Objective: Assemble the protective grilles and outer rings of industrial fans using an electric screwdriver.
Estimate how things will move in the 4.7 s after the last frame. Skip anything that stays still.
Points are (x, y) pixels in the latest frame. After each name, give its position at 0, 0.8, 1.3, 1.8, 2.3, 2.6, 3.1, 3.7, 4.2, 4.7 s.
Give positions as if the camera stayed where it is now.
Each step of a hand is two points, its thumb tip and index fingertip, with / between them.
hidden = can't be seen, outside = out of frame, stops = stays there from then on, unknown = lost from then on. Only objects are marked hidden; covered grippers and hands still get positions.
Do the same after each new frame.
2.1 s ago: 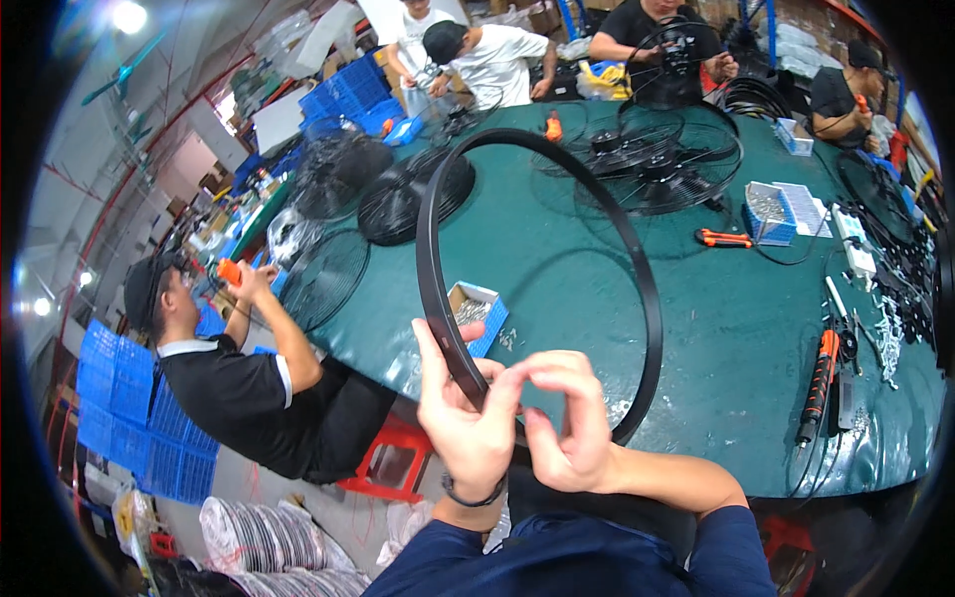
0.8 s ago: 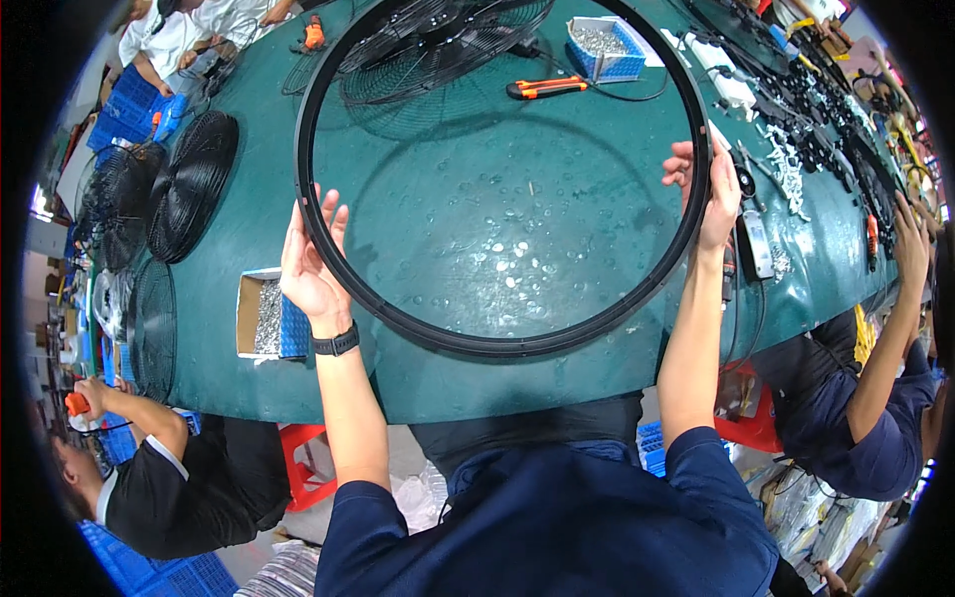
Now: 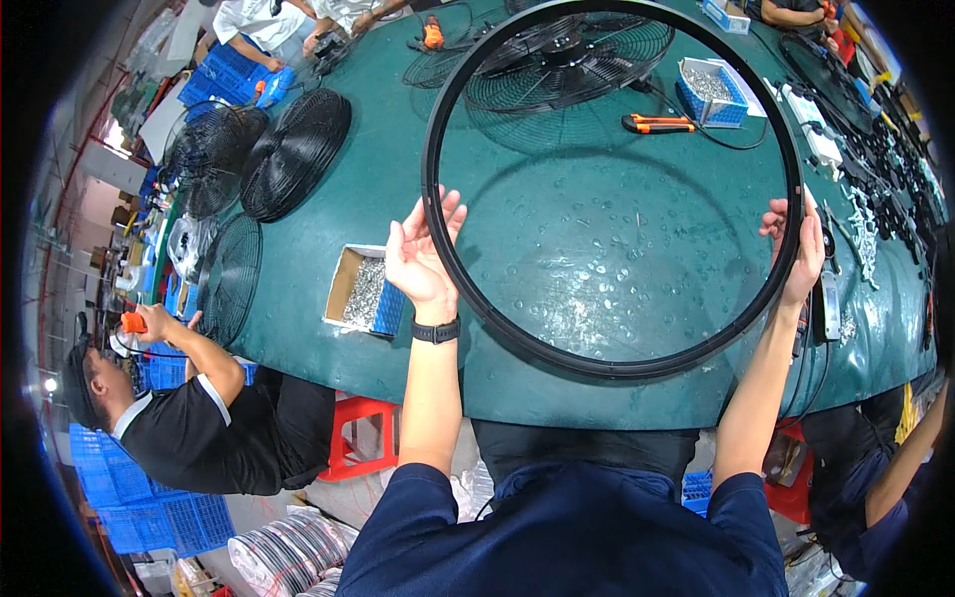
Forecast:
black outer fan ring: (612, 191) (615, 220) (617, 272) (617, 290) (621, 288) (621, 285) (612, 285) (616, 285) (610, 284) (618, 287)
black fan grille with motor: (504, 45) (504, 45) (504, 45) (504, 45) (504, 45) (499, 43) (602, 9) hidden (906, 338) (906, 338)
black fan grille with motor: (567, 60) (567, 60) (567, 60) (567, 60) (567, 60) (567, 60) (567, 60) (567, 60) (578, 69) (513, 77)
left hand: (392, 223)/(431, 191) (434, 219)/(434, 207) (458, 260)/(450, 265) (482, 254)/(467, 261) (500, 248)/(490, 248) (496, 248)/(489, 247) (485, 244)/(475, 239) (489, 245)/(477, 242) (493, 245)/(480, 236) (506, 224)/(415, 170)
right hand: (812, 218)/(795, 186) (792, 219)/(789, 204) (772, 274)/(772, 268) (763, 235)/(766, 233) (535, 25)/(554, 42) (528, 32)/(526, 37) (734, 60)/(716, 58) (935, 257)/(933, 239) (655, 94)/(659, 106) (575, 47)/(607, 39)

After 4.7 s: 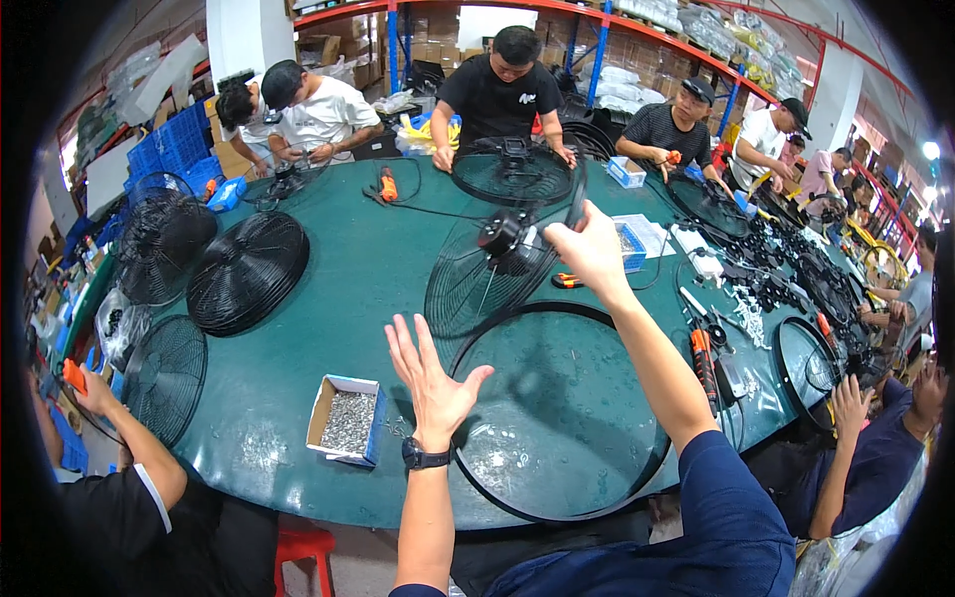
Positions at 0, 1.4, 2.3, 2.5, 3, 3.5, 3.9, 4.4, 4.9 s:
black fan grille with motor: (504, 251) (570, 377) (556, 409) (561, 409) (568, 410) (562, 413) (561, 413) (561, 413) (548, 413)
left hand: (479, 369)/(413, 317) (355, 355)/(400, 344) (421, 351)/(434, 365) (428, 351)/(439, 367) (439, 363)/(422, 365) (477, 513)/(438, 434) (481, 509)/(436, 439) (488, 512)/(445, 442) unknown
right hand: (549, 230)/(565, 223) (637, 390)/(592, 329) (604, 418)/(563, 358) (606, 419)/(567, 357) (675, 375)/(674, 352) (644, 378)/(646, 351) (651, 371)/(650, 347) (655, 368)/(652, 344) (660, 369)/(655, 345)

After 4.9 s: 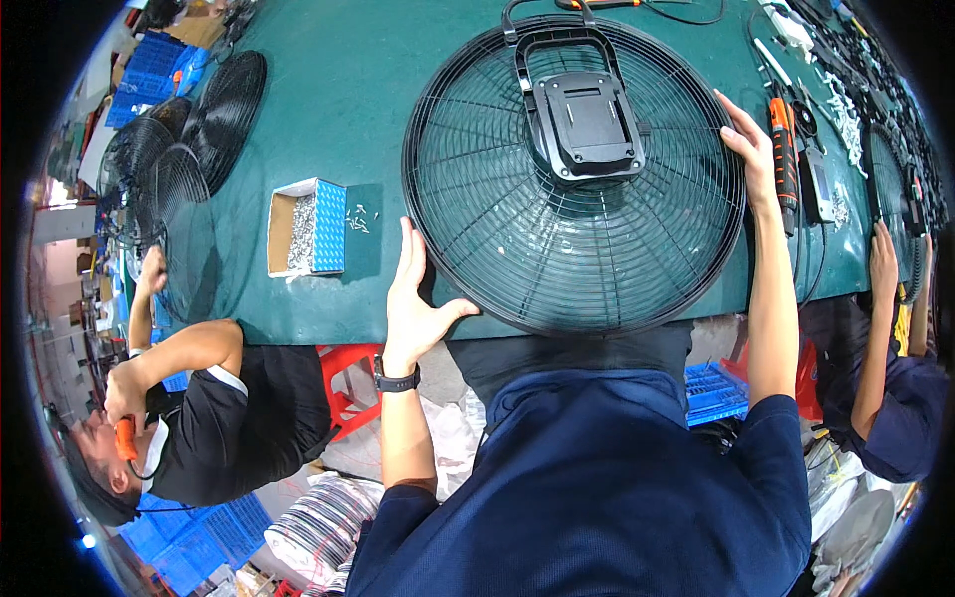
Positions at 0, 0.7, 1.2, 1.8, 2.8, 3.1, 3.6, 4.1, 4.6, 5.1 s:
orange and black electric screwdriver: (783, 161) (783, 161) (783, 161) (783, 161) (862, 270) (844, 240) (848, 247) (852, 262) (851, 265) (850, 275)
small bunch of silver screws: hidden hidden hidden hidden hidden hidden hidden (300, 219) (285, 224) (281, 230)
right hand: (726, 132)/(719, 96) (710, 131)/(711, 96) (709, 130)/(708, 95) (726, 125)/(734, 104) (842, 243)/(867, 219) (819, 216)/(839, 197) (832, 222)/(844, 201) (841, 237)/(851, 216) (842, 239)/(853, 220) (840, 246)/(854, 227)

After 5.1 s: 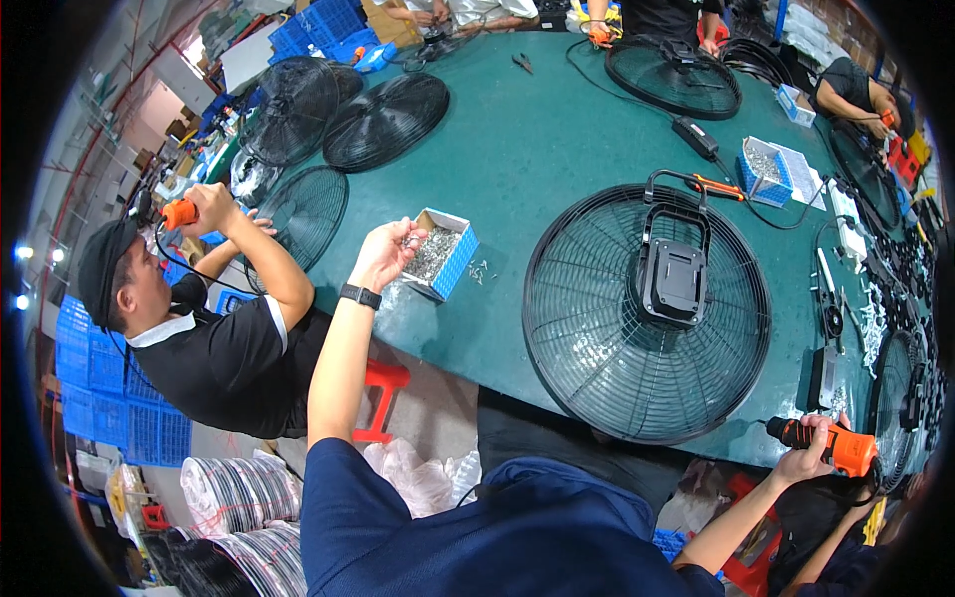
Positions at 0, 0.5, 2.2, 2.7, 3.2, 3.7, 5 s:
orange and black electric screwdriver: (825, 443) (825, 442) (708, 512) (702, 518) (706, 480) (686, 466) (772, 407)
small bunch of silver screws: (409, 242) (407, 242) (594, 464) (605, 469) (611, 470) (600, 465) hidden
left hand: (405, 221)/(415, 226) (402, 225)/(415, 227) (597, 445)/(608, 460) (612, 450)/(624, 460) (621, 447)/(626, 463) (606, 439)/(619, 454) (533, 353)/(546, 365)
right hand: (825, 424)/(841, 411) (823, 424)/(842, 412) (685, 548)/(741, 499) (661, 550)/(716, 507) (668, 502)/(718, 451) (635, 481)/(657, 427) (773, 393)/(778, 368)

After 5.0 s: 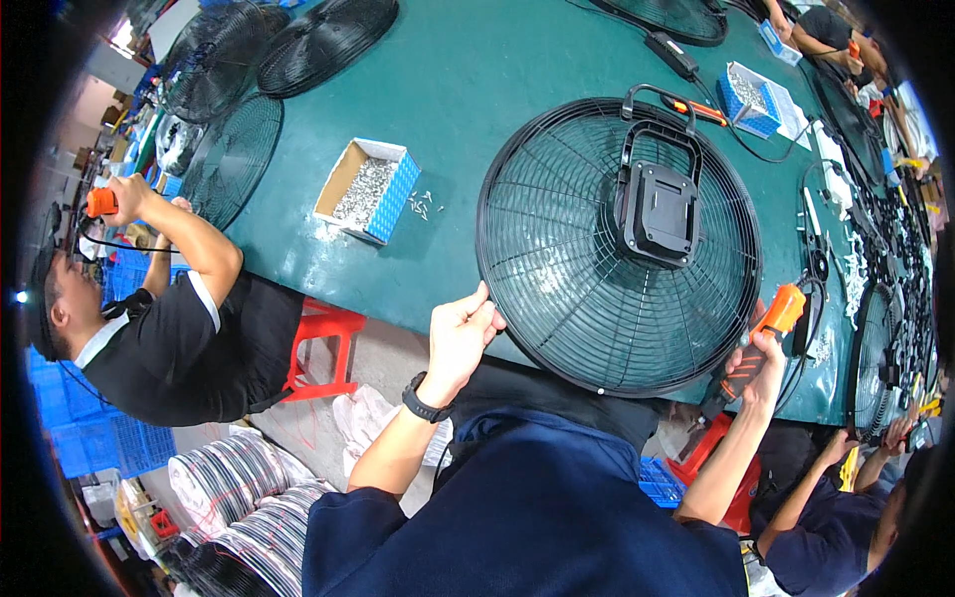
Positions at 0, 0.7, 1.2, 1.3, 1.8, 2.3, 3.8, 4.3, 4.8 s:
black outer fan ring: (619, 248) (599, 236) (596, 235) (595, 235) (614, 227) stops
black fan grille with motor: (624, 242) (606, 229) (602, 230) (601, 229) (618, 221) stops
orange and black electric screwdriver: (755, 349) (751, 366) (769, 365) (764, 359) (752, 335) (747, 357) (681, 495) (699, 483) (702, 451)
small bunch of silver screws: hidden hidden hidden hidden hidden hidden (558, 409) (593, 404) (603, 399)
left hand: (488, 297)/(504, 309) (471, 274)/(483, 259) (493, 333)/(511, 336) (513, 344)/(530, 340) (511, 308)/(526, 301) (492, 278)/(500, 280) (567, 386)/(580, 397) (601, 384)/(616, 389) (607, 372)/(621, 381)
right hand: (757, 335)/(759, 305) (750, 362)/(761, 330) (775, 367)/(779, 322) (770, 355)/(774, 308) (762, 313)/(763, 299) (743, 353)/(752, 331) (638, 517)/(700, 479) (658, 500)/(726, 468) (656, 463)/(723, 427)

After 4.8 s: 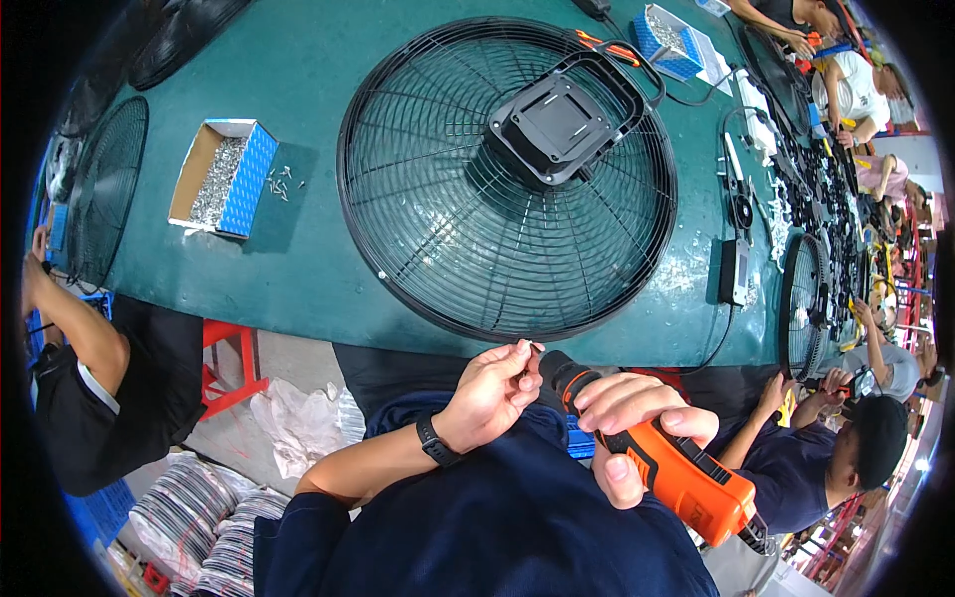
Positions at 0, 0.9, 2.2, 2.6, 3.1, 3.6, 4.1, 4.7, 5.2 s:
black outer fan ring: (507, 179) (507, 179) (557, 184) (547, 184) (548, 183) (550, 183) (597, 195) (655, 220) (655, 220)
black fan grille with motor: (512, 172) (512, 172) (569, 177) (556, 177) (555, 176) (556, 175) (602, 189) (658, 213) (658, 213)
orange and black electric screwdriver: (654, 445) (655, 401) (670, 345) (703, 284) (696, 260) (696, 255) (687, 260) (726, 347) (706, 437)
small bunch of silver screws: (522, 373) (493, 374) hidden (506, 381) (509, 372) (504, 371) hidden hidden hidden
left hand: (522, 342)/(540, 351) (492, 349)/(520, 351) (329, 238)/(343, 221) (513, 356)/(535, 362) (517, 332)/(534, 351) (512, 332)/(526, 350) (475, 313)/(491, 335) (482, 344)/(480, 350) (473, 330)/(477, 341)
right hand: (600, 459)/(676, 419) (583, 406)/(634, 341) (658, 347)/(656, 305) (721, 267)/(713, 218) (710, 256)/(695, 193) (711, 255)/(686, 196) (680, 256)/(671, 212) (701, 358)/(714, 313) (650, 473)/(705, 408)

